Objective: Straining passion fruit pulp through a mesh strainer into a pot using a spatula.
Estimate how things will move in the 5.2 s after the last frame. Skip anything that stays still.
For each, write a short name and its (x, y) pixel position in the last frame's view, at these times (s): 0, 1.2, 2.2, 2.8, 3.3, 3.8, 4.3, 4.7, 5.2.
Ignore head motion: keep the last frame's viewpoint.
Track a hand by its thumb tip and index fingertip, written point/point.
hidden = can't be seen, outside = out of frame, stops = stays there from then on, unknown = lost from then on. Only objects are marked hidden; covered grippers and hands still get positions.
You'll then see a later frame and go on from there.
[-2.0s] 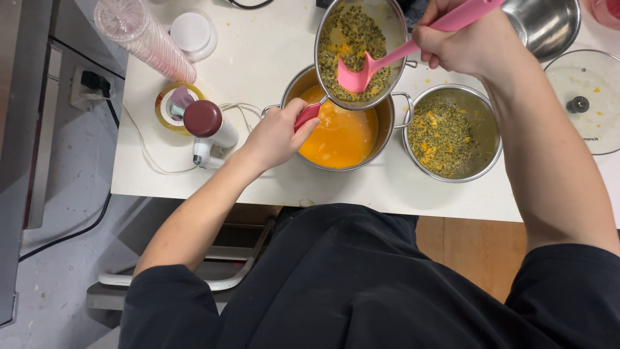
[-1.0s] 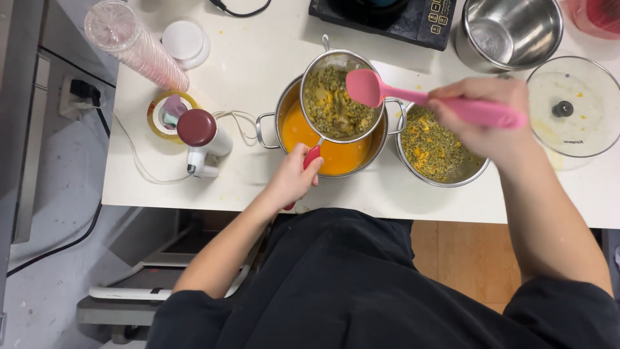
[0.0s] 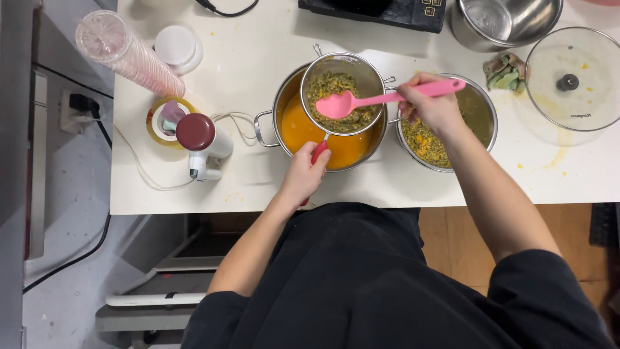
mesh strainer with red handle: (342, 96) (335, 62) (334, 123) (331, 120) (338, 113) (335, 108) (330, 117) (331, 99) (330, 82)
pink silicone spatula: (386, 98) (379, 60) (379, 127) (380, 117) (380, 148) (374, 122) (383, 119) (367, 114) (366, 96)
left hand: (328, 153)/(326, 157) (313, 131)/(309, 129) (330, 171)/(325, 178) (330, 170)/(327, 178) (333, 162)/(334, 172) (325, 157)/(331, 167) (320, 162)/(323, 173) (335, 160)/(323, 159) (327, 160)/(321, 151)
right hand: (403, 85)/(405, 91) (387, 49)/(393, 56) (405, 131)/(395, 118) (414, 145)/(407, 125) (402, 164)/(392, 151) (394, 135)/(387, 140) (409, 129)/(406, 127) (394, 119)/(394, 121) (392, 97)/(393, 96)

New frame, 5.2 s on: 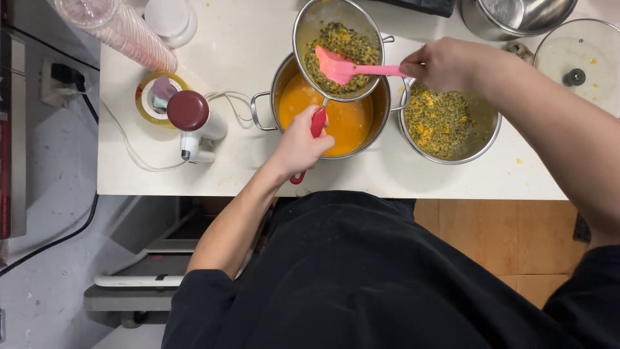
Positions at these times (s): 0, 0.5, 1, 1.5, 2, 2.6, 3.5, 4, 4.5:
mesh strainer with red handle: (337, 51) (332, 51) (332, 47) (317, 57) (347, 78) (336, 45) (334, 45) (335, 49) (335, 54)
pink silicone spatula: (374, 70) (370, 68) (370, 65) (380, 70) (372, 108) (361, 70) (357, 74) (356, 78) (358, 83)
left hand: (331, 139)/(325, 129) (328, 141)/(322, 131) (328, 139)/(322, 128) (327, 131)/(316, 134) (356, 145)/(339, 144) (334, 131)/(323, 120) (329, 135)/(322, 124) stops
right hand: (403, 72)/(404, 71) (398, 70)/(396, 68) (397, 68)/(397, 64) (413, 89)/(415, 78) (404, 128)/(394, 107) (387, 82)/(395, 80) (389, 84)/(386, 79) (384, 84)/(383, 80) (383, 91)/(384, 88)

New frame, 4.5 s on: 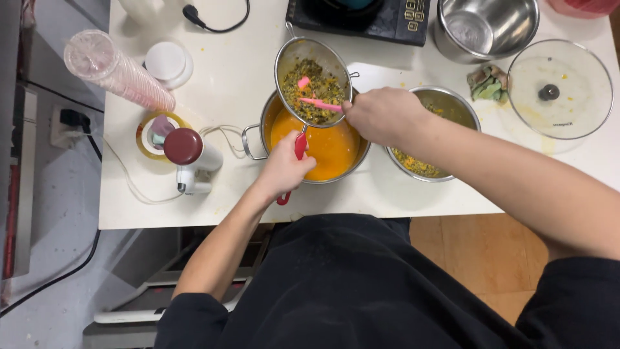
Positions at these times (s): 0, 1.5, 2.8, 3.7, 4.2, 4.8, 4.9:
mesh strainer with red handle: (313, 84) (322, 125) (322, 132) (321, 123) (327, 126) stops
pink silicone spatula: (334, 108) (348, 146) (337, 141) (360, 147) (353, 146) (352, 152) (363, 152)
left hand: (312, 158)/(306, 150) (330, 185)/(320, 181) (332, 193)/(317, 186) (334, 181)/(319, 176) stops
right hand: (357, 113)/(359, 111) (372, 156)/(366, 148) (361, 151)/(349, 146) (379, 150)/(373, 155) (367, 152)/(362, 148) (387, 158)/(366, 147) (393, 157)/(374, 148)

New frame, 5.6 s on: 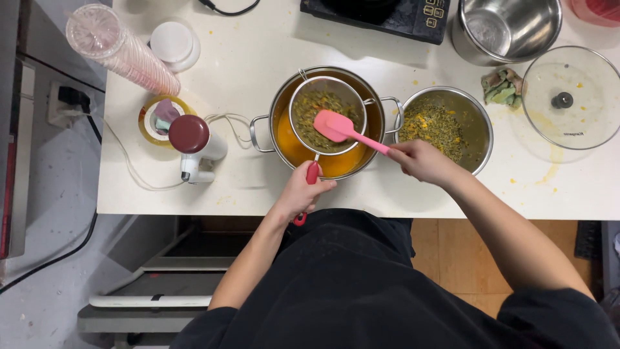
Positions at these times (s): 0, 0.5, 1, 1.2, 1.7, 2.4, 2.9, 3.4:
mesh strainer with red handle: (327, 117) (315, 113) (324, 114) (323, 112) (333, 119) (334, 108) (330, 93) (333, 80)
pink silicone spatula: (366, 141) (395, 144) (374, 139) (375, 139) (349, 144) (361, 135) (362, 105) (353, 105)
left hand: (334, 182)/(319, 176) (324, 172)/(312, 167) (329, 174)/(317, 169) (329, 175)/(317, 169) (342, 180)/(326, 173) (340, 176)/(323, 167) (337, 166)/(320, 157) (327, 157)/(321, 146)
right hand: (390, 151)/(386, 157) (424, 161)/(422, 166) (403, 161)/(393, 145) (408, 161)/(398, 146) (374, 161)/(365, 148) (386, 141)/(373, 135) (393, 130)/(384, 112) (384, 120)/(362, 106)

